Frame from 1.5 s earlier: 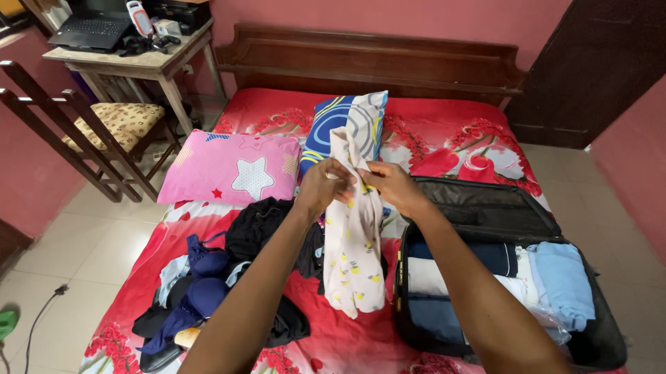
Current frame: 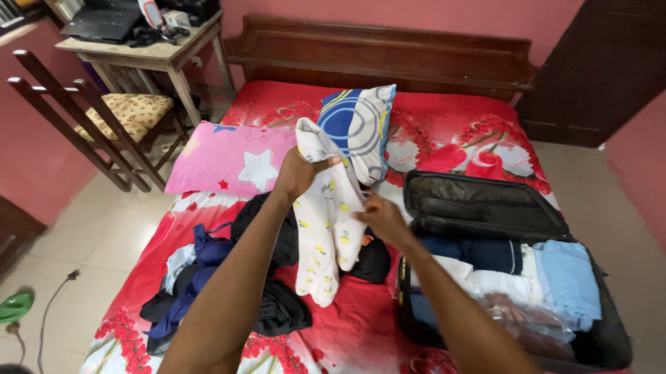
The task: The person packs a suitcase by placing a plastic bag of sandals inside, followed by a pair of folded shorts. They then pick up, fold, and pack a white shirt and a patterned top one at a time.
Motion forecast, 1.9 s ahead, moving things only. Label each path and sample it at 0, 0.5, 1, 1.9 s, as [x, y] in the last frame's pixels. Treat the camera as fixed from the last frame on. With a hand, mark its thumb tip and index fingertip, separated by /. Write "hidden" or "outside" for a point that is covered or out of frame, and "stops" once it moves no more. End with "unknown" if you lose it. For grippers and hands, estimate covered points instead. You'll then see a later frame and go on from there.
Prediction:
white lemon-print top: [325, 213] [338, 213] [337, 222] [350, 241]
left hand: [338, 161]/[329, 158] [313, 169]/[312, 160] [330, 171]/[339, 172] [326, 203]/[344, 198]
right hand: [352, 215]/[365, 214] [389, 187]/[391, 173] [357, 184]/[349, 173] [369, 196]/[356, 199]

